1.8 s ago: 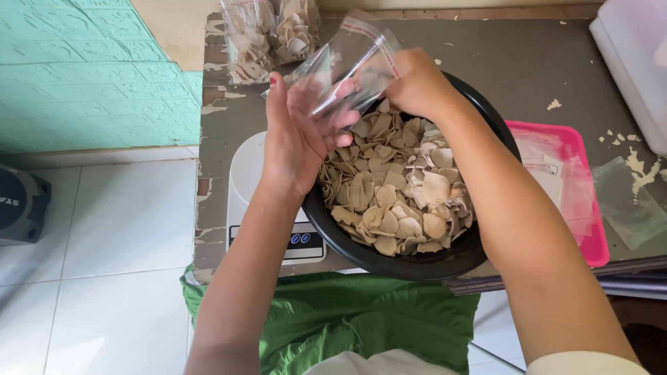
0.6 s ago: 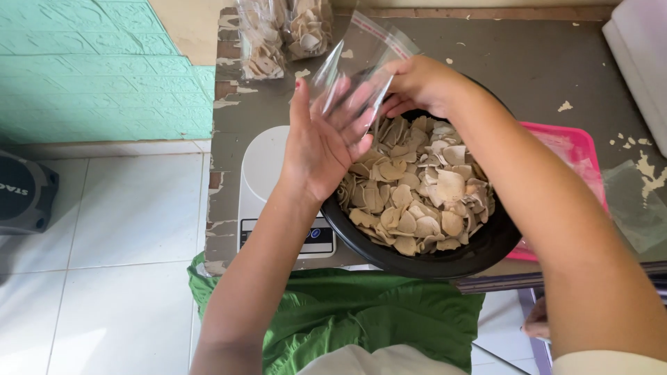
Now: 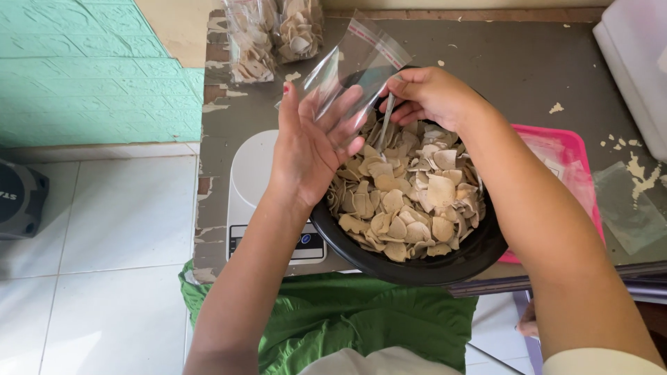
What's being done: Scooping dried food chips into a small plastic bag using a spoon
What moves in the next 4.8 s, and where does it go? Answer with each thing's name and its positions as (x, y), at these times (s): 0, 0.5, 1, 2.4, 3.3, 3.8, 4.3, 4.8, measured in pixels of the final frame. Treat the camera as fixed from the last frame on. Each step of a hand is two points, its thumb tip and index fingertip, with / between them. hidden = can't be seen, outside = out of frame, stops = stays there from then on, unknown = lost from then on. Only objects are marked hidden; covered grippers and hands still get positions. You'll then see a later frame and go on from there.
small clear plastic bag: (349, 73) (351, 75) (354, 82) (347, 83) (339, 81) stops
metal spoon: (385, 125) (382, 123) (437, 87) (429, 77) (395, 96) (383, 91) (385, 114) (385, 118)
left hand: (289, 85)/(334, 84) (290, 87)/(332, 85) (300, 87)/(342, 82) (288, 88)/(334, 87) (289, 92)/(328, 92) stops
right hand: (387, 82)/(383, 94) (387, 80)/(381, 94) (459, 27)/(443, 31) (456, 24)/(439, 28) (402, 52)/(392, 65) (395, 53)/(385, 64) (391, 72)/(383, 86) (391, 74)/(385, 88)

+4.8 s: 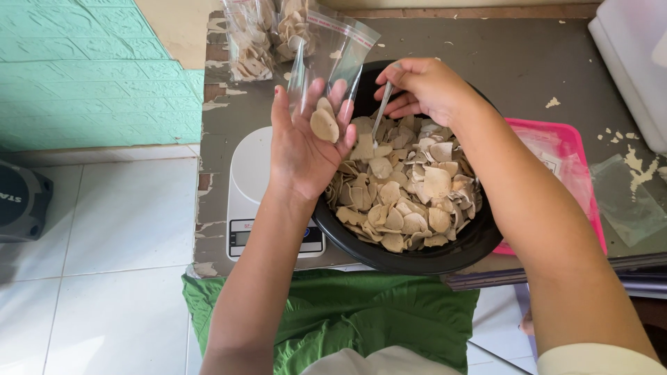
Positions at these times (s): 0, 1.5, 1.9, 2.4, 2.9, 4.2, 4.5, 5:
small clear plastic bag: (330, 75) (368, 97) (336, 77) (331, 75) (336, 75) stops
metal spoon: (380, 112) (430, 38) (448, 60) (384, 78) (387, 83) (395, 88) (391, 90) (388, 103)
left hand: (280, 87)/(318, 86) (315, 89)/(357, 95) (283, 89)/(323, 87) (279, 91)/(321, 88) (282, 89)/(326, 88) stops
right hand: (385, 69)/(380, 83) outside outside (388, 39)/(378, 42) (400, 41)/(391, 49) (410, 44)/(400, 55) (402, 53)/(393, 65) (397, 63)/(389, 76)

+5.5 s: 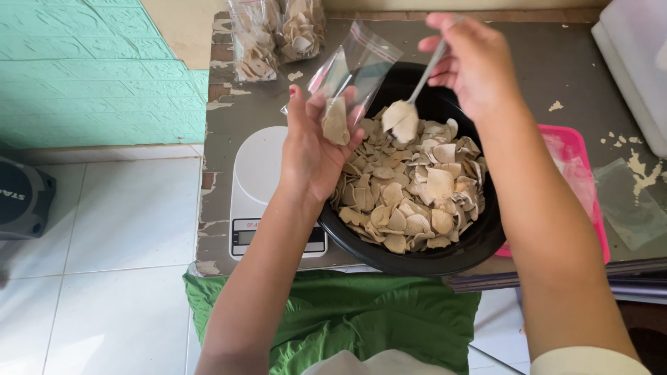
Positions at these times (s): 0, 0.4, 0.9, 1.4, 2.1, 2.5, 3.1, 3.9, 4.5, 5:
small clear plastic bag: (347, 83) (367, 99) (366, 94) (335, 81) stops
metal spoon: (423, 81) (455, 45) (398, 51) (451, 46) (370, 87) (387, 90) (371, 89) (376, 101) (375, 105) (383, 104)
left hand: (294, 90)/(329, 98) (320, 89)/(357, 100) (318, 90)/(362, 96) (301, 89)/(338, 83) (277, 90)/(323, 88) (278, 90)/(324, 89) (278, 91)/(325, 90) (278, 91)/(322, 91) (279, 90)/(321, 91) (279, 92)/(322, 84)
right hand: (442, 25)/(427, 24) outside outside/(440, 2) outside (368, 91)/(359, 87) (400, 48)/(392, 60) (374, 74)/(366, 76) (387, 63)/(377, 76) (385, 69)/(375, 80) (395, 66)/(384, 75)

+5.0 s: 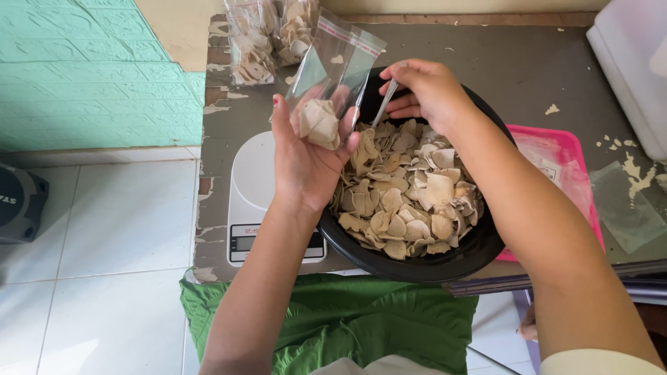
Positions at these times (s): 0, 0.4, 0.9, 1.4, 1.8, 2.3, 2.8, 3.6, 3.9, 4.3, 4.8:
small clear plastic bag: (330, 81) (333, 85) (358, 101) (373, 107) (340, 83) (315, 82) (321, 81) (321, 83) stops
metal spoon: (381, 107) (410, 90) (468, 47) (405, 68) (459, 22) (407, 82) (384, 94) (390, 98) (388, 101) (391, 100) (388, 108)
left hand: (277, 97)/(320, 88) (282, 96)/(321, 87) (315, 94)/(354, 95) (322, 96)/(365, 101) (282, 92)/(343, 81) (307, 103)/(322, 89) (287, 97)/(314, 81) (286, 97)/(321, 81) (284, 98)/(320, 83) (283, 97)/(323, 83) (286, 97)/(326, 83)
right hand: (393, 69)/(382, 78) (429, 42)/(414, 46) outside outside/(424, 3) outside (417, 35)/(405, 38) (383, 65)/(375, 70) (399, 62)/(391, 77) stops

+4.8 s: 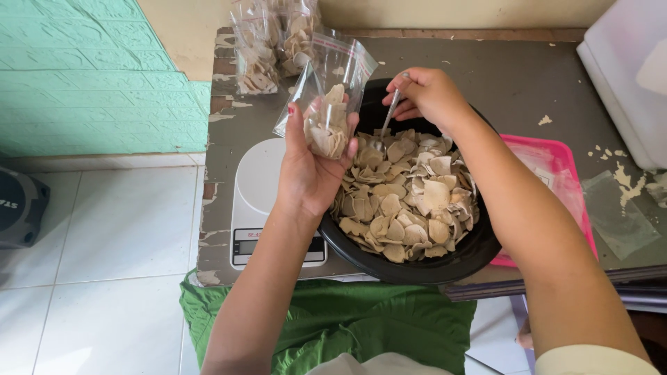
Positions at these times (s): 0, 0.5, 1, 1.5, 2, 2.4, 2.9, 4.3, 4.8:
small clear plastic bag: (329, 96) (330, 97) (332, 94) (352, 100) (350, 101) (340, 98) (319, 99) stops
metal spoon: (388, 118) (378, 122) (384, 119) (450, 89) (378, 45) (366, 38) (416, 78) (372, 125) (377, 128)
left hand: (293, 107)/(330, 94) (293, 106)/(328, 94) (295, 107)/(323, 97) (315, 105)/(345, 99) (315, 109)/(339, 97) (289, 102)/(337, 95) (284, 106)/(320, 95) (268, 110)/(317, 98) (269, 109)/(316, 99)
right hand: (396, 78)/(389, 92) (386, 84)/(379, 97) (398, 76)/(389, 88) (480, 26)/(463, 24) outside outside (445, 28)/(431, 29) (379, 81)/(372, 91) (379, 87)/(374, 99)

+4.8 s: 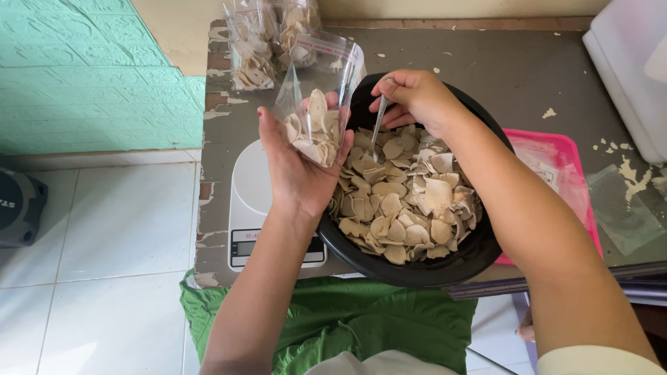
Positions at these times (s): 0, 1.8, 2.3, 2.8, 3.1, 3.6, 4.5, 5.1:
small clear plastic bag: (321, 99) (336, 104) (332, 104) (313, 97) (318, 96) (312, 98) stops
metal spoon: (377, 125) (374, 39) (410, 33) (448, 27) (406, 94) (388, 101) (356, 98) (353, 115)
left hand: (263, 109)/(313, 97) (280, 105)/(324, 91) (276, 100)/(330, 93) (294, 107)/(312, 93) (303, 111)/(310, 93) (291, 110)/(310, 94) (284, 109)/(309, 93) (283, 110)/(312, 93)
right hand: (379, 82)/(374, 95) outside unknown

